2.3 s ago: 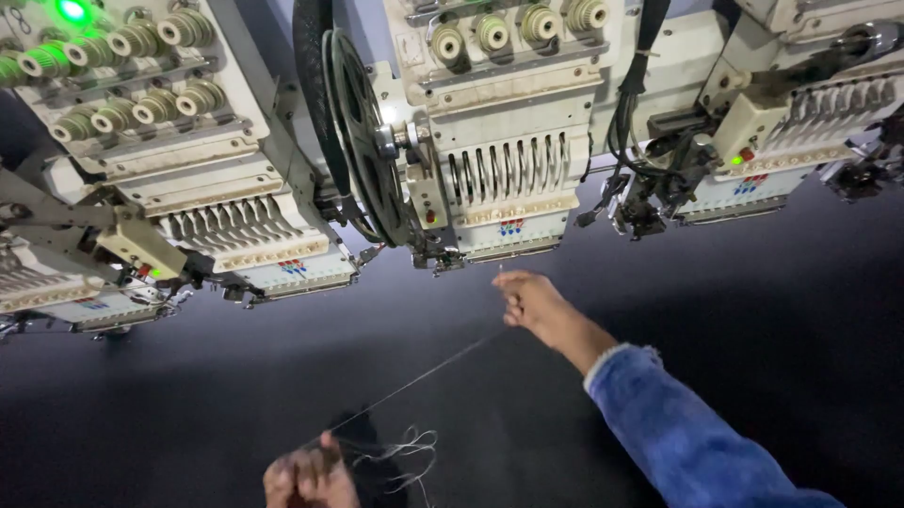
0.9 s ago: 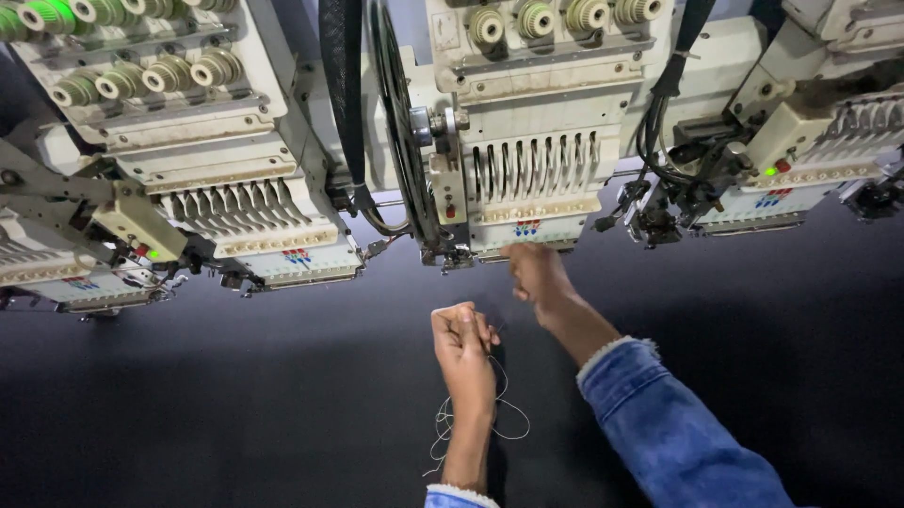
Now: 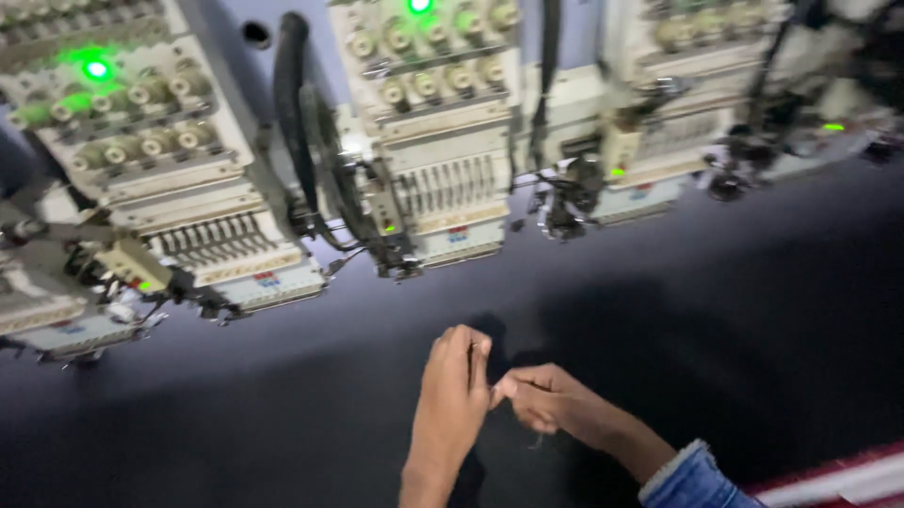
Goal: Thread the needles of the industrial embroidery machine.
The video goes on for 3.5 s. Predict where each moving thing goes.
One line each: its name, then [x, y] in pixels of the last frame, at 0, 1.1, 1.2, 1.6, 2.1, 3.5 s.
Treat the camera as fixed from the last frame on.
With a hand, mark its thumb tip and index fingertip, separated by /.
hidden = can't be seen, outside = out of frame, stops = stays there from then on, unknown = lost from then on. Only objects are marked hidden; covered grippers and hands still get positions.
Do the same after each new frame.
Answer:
left hand: [478, 348]/[482, 358] [345, 255]/[346, 257] [351, 258]/[347, 256] [352, 257]/[348, 259] [385, 293]/[377, 301] [472, 320]/[472, 317]
right hand: [504, 380]/[492, 409] [400, 314]/[414, 276] [400, 314]/[414, 274] [401, 311]/[415, 277] [421, 319]/[436, 288] [503, 282]/[511, 279]

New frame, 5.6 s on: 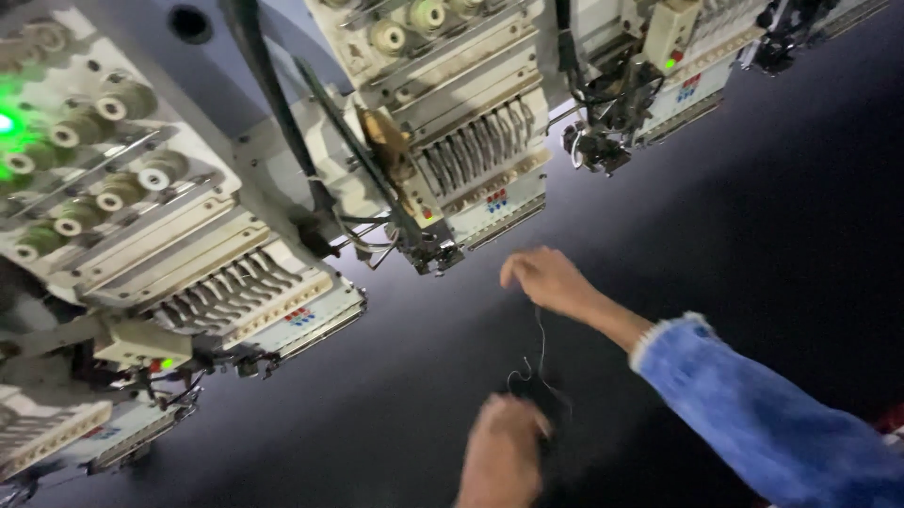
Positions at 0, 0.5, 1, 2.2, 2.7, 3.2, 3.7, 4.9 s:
bunch of loose embroidery thread: [534, 370] [538, 383] [516, 381] [529, 378] [521, 389] [534, 363] [528, 381] [529, 381]
left hand: [532, 475]/[528, 463] [497, 347]/[522, 365] [490, 312]/[510, 298] [547, 468]/[559, 439] [490, 318]/[510, 312] [521, 401]/[536, 400] [479, 412]/[494, 412] [475, 415]/[489, 417]
right hand: [512, 259]/[506, 288] [526, 287]/[515, 296] [521, 454]/[547, 451] [505, 258]/[499, 264] [551, 445]/[551, 457] [495, 224]/[490, 226] [499, 261]/[500, 257] [495, 252]/[518, 234]

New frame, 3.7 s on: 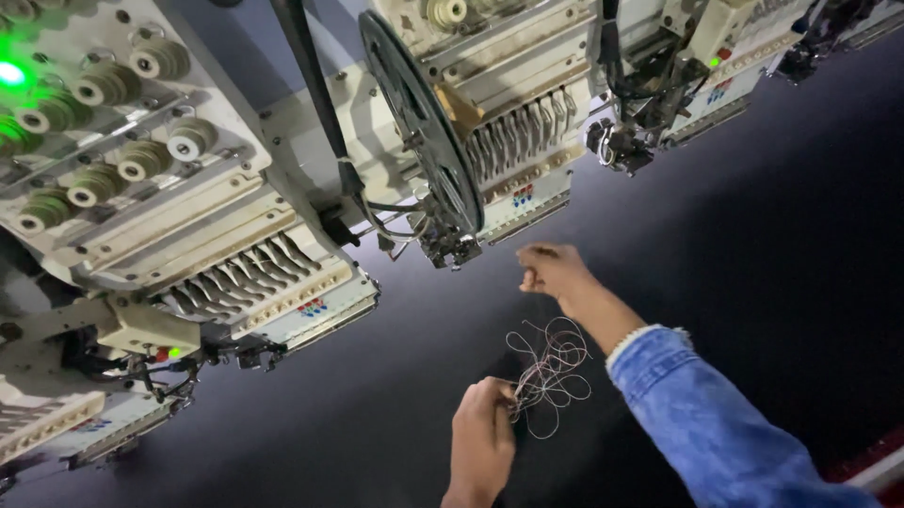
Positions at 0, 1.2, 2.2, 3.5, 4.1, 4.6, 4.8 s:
left hand: [497, 406]/[512, 406] [492, 409]/[506, 411] [489, 362]/[505, 364] [509, 282]/[520, 276] [502, 303]/[520, 302] [535, 356]/[547, 366] [561, 430]/[554, 422]
right hand: [516, 253]/[515, 250] [509, 245]/[532, 228] [527, 304]/[538, 300] [547, 327]/[538, 327] [505, 223]/[501, 220] [532, 259]/[529, 267] [523, 282]/[519, 281]

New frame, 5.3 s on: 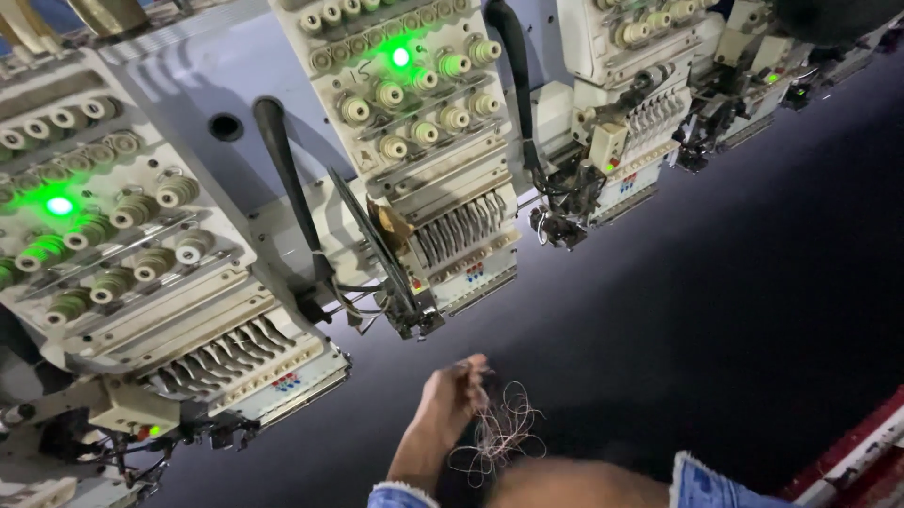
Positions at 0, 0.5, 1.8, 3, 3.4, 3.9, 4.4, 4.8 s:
bunch of loose embroidery thread: [499, 430] [506, 442] [507, 446] [496, 443] [506, 443] [520, 444] [517, 456] [513, 456]
left hand: [464, 371]/[483, 365] outside outside [461, 377]/[480, 365] [525, 494]/[542, 488] [496, 432]/[518, 417] outside outside
right hand: outside [487, 341]/[478, 347] [488, 333]/[477, 333] [510, 482]/[520, 488] [490, 335]/[482, 337] [505, 359]/[502, 364] [479, 317]/[482, 329] [468, 293]/[463, 306]

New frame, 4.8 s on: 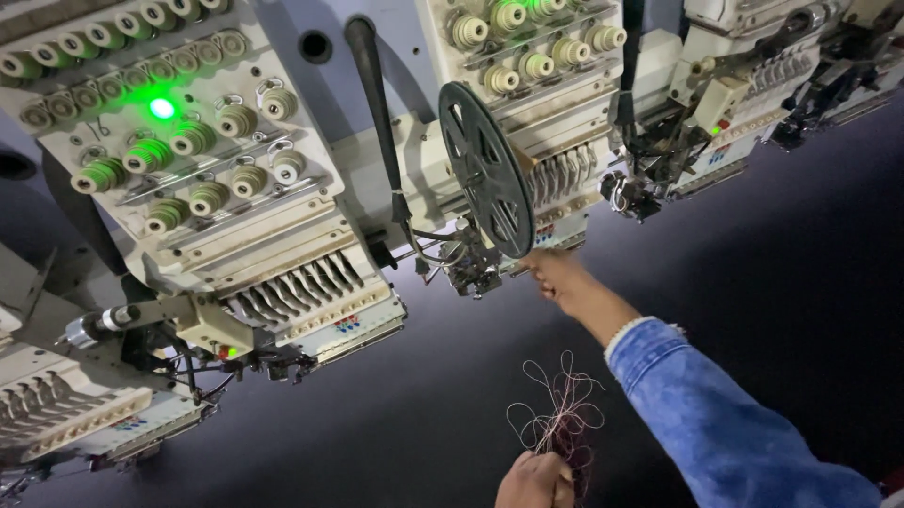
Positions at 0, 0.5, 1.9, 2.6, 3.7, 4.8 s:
bunch of loose embroidery thread: [561, 421] [555, 430] [543, 447] outside hidden hidden
left hand: [558, 478]/[565, 485] [535, 472]/[537, 482] [532, 474]/[535, 485] outside unknown
right hand: [529, 254]/[522, 266] [491, 310]/[478, 291] [484, 324]/[501, 288] outside unknown

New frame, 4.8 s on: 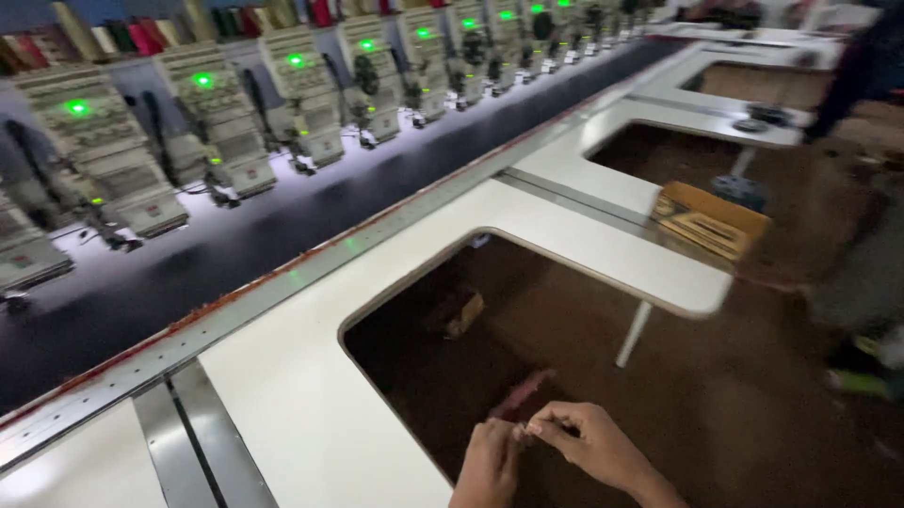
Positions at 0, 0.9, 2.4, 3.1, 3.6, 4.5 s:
bunch of loose embroidery thread: [520, 432] [394, 397] [252, 300] [254, 303] [252, 298] [257, 304]
left hand: [518, 426]/[525, 441] [392, 406]/[393, 409] [220, 264]/[222, 266] stops
right hand: [528, 418]/[528, 440] [407, 374]/[402, 386] [238, 256]/[249, 252] [242, 251]/[252, 246] [235, 253]/[246, 247] [242, 257]/[249, 253]

